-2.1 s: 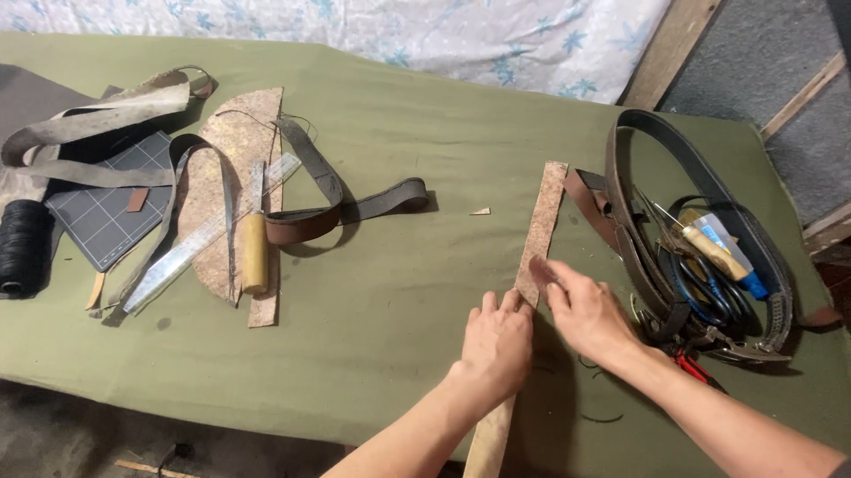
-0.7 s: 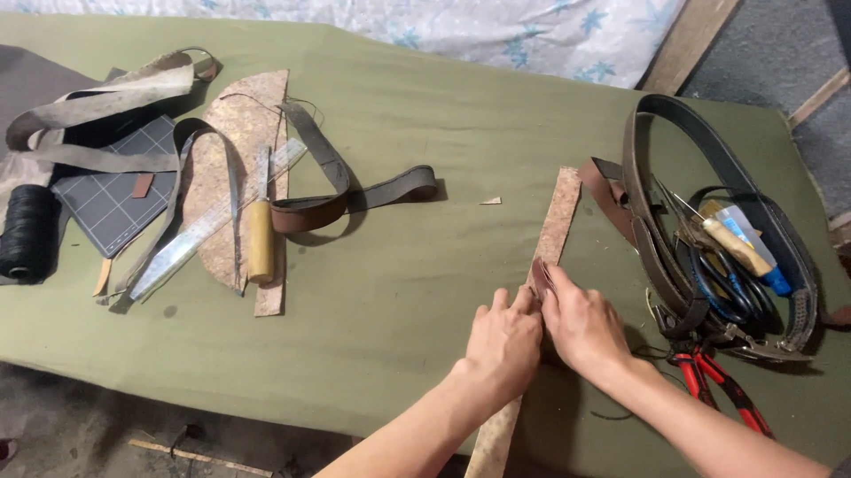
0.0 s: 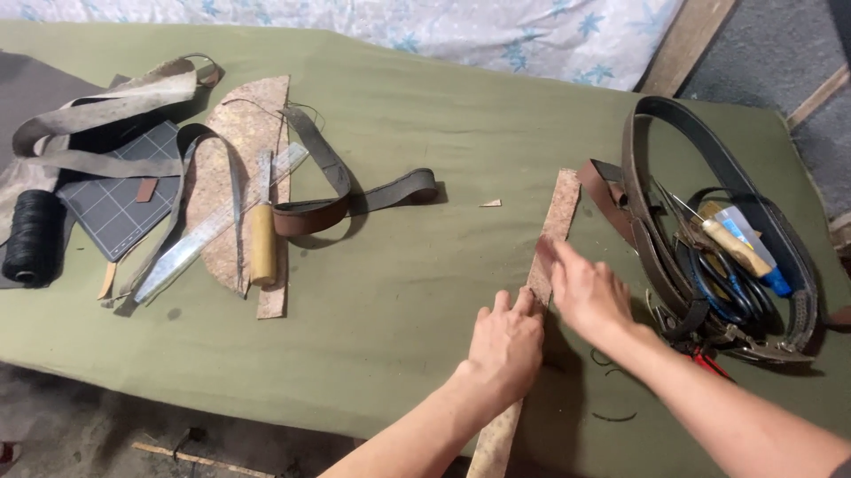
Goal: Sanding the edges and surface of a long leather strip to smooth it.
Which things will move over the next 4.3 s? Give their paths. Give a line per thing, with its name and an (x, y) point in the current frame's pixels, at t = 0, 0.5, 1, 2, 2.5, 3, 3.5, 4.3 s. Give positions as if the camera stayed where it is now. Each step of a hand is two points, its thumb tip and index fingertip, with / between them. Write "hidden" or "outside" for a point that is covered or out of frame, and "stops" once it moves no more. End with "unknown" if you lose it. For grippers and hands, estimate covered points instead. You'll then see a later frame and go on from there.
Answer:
folded reddish-brown sandpaper: (545, 252) (540, 258) (532, 271) (535, 269) (551, 243) (529, 277) (548, 236) (532, 278)
left hand: (524, 342)/(533, 321) (529, 343)/(532, 328) (526, 348)/(535, 313) (527, 346)/(534, 318) (547, 360)/(537, 308) (527, 358)/(535, 325) (533, 356)/(534, 342) (538, 359)/(536, 328)
right hand: (559, 266)/(552, 238) (558, 276)/(551, 245) (555, 283)/(534, 255) (557, 280)/(541, 251) (569, 255)/(559, 232) (547, 298)/(531, 263) (559, 249)/(555, 223) (552, 301)/(538, 269)

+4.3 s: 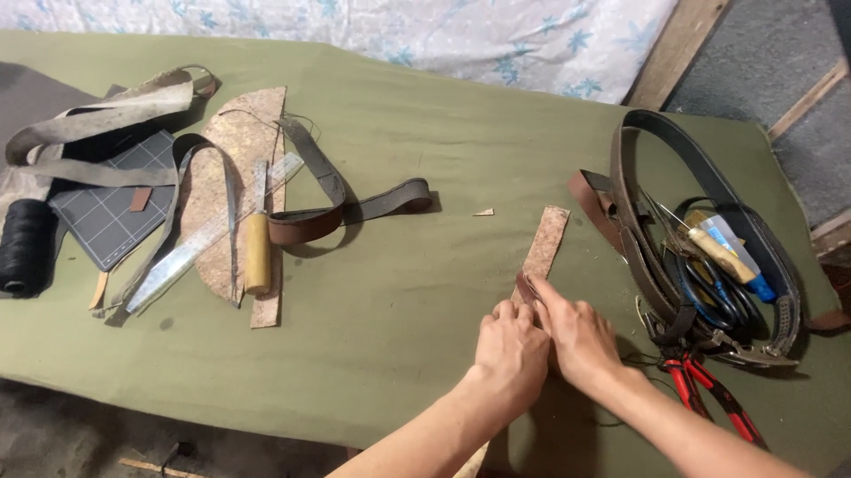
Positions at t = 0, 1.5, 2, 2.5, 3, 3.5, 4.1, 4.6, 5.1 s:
folded reddish-brown sandpaper: (524, 285) (513, 283) (519, 282) (522, 285) (523, 290) (536, 251) (527, 275) (529, 254) (523, 267)
left hand: (530, 366)/(529, 334) (526, 364)/(523, 339) (526, 367)/(524, 340) (525, 361)/(523, 344) (525, 364)/(525, 345) (518, 357)/(529, 323) (512, 354)/(513, 326) (517, 350)/(514, 335) (517, 352)/(517, 332)
right hand: (543, 307)/(530, 276) (535, 297)/(509, 273) (538, 296)/(523, 272) (540, 299)/(523, 279) (543, 307)/(522, 283) (552, 262)/(546, 242) (541, 292)/(533, 272) (543, 268)/(540, 245) (546, 282)/(527, 253)

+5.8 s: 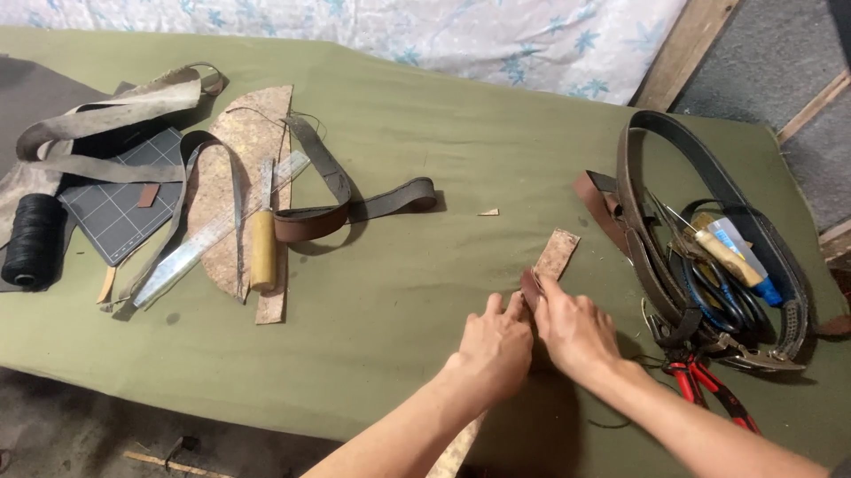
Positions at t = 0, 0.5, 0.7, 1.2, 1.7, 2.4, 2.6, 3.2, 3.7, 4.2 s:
folded reddish-brown sandpaper: (529, 287) (527, 280) (529, 269) (527, 277) (521, 282) (525, 285) (546, 261) (517, 287) (533, 272) (553, 243)
right hand: (543, 303)/(539, 271) (545, 295)/(529, 264) (545, 285)/(529, 253) (545, 294)/(522, 266) (547, 297)/(522, 271) (546, 303)/(526, 275) (567, 275)/(546, 249) (542, 303)/(514, 280) (556, 286)/(533, 260) (550, 241)/(551, 227)

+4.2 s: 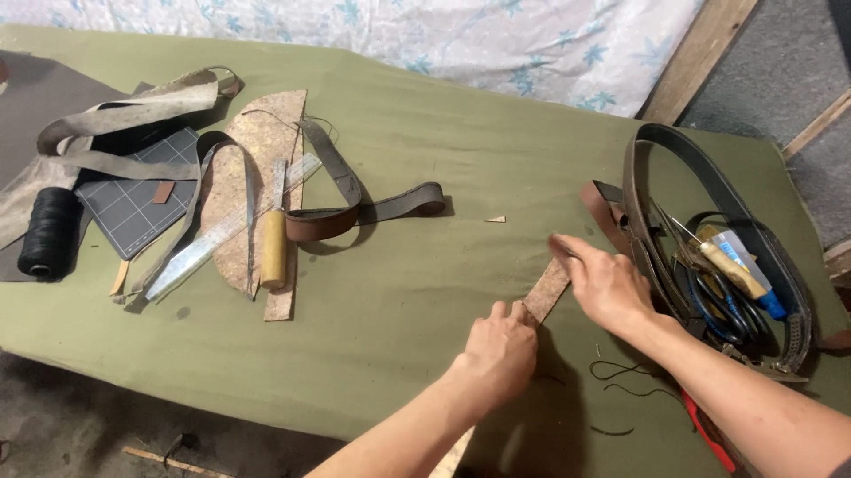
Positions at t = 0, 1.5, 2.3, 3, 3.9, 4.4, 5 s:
long tan leather strip: (537, 304) (543, 300) (543, 307) (523, 263) (525, 282) (534, 263) (534, 263)
folded reddish-brown sandpaper: (558, 248) (577, 267) (601, 281) (620, 283) (609, 282) (595, 275) (449, 192)
left hand: (521, 351)/(524, 331) (525, 348)/(522, 328) (528, 361)/(531, 328) (585, 194)/(559, 116) (542, 289)/(521, 236) (648, 292)/(590, 255) (452, 184)/(461, 198)
right hand: (555, 246)/(557, 233) (584, 291)/(582, 251) (609, 298)/(613, 284) (615, 305)/(627, 289) (606, 302)/(611, 297) (601, 290)/(596, 293) (572, 328)/(584, 294)

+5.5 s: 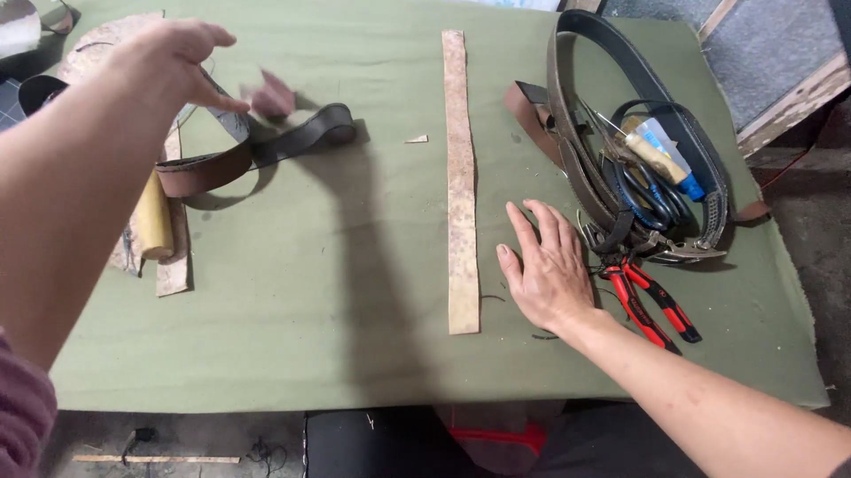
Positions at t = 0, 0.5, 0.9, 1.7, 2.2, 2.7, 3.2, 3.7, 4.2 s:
long tan leather strip: (460, 182) (460, 182) (476, 188) (476, 177) (441, 161) (453, 135) (452, 152) (370, 110) (310, 142)
left hand: (232, 38)/(218, 40) (476, 240)/(448, 217) (488, 230)/(472, 231) (479, 225)/(472, 216) (460, 201)/(455, 195) (462, 163)/(446, 146) (443, 203)/(433, 180) (366, 113)/(353, 67) (285, 174)/(244, 134)
right hand: (504, 249)/(511, 207) (505, 252)/(511, 215) (497, 269)/(495, 227) (493, 250)/(501, 233) (503, 238)/(488, 241) (504, 255)/(488, 242) (501, 257)/(486, 243) (503, 258)/(483, 248) (501, 258)/(482, 249)

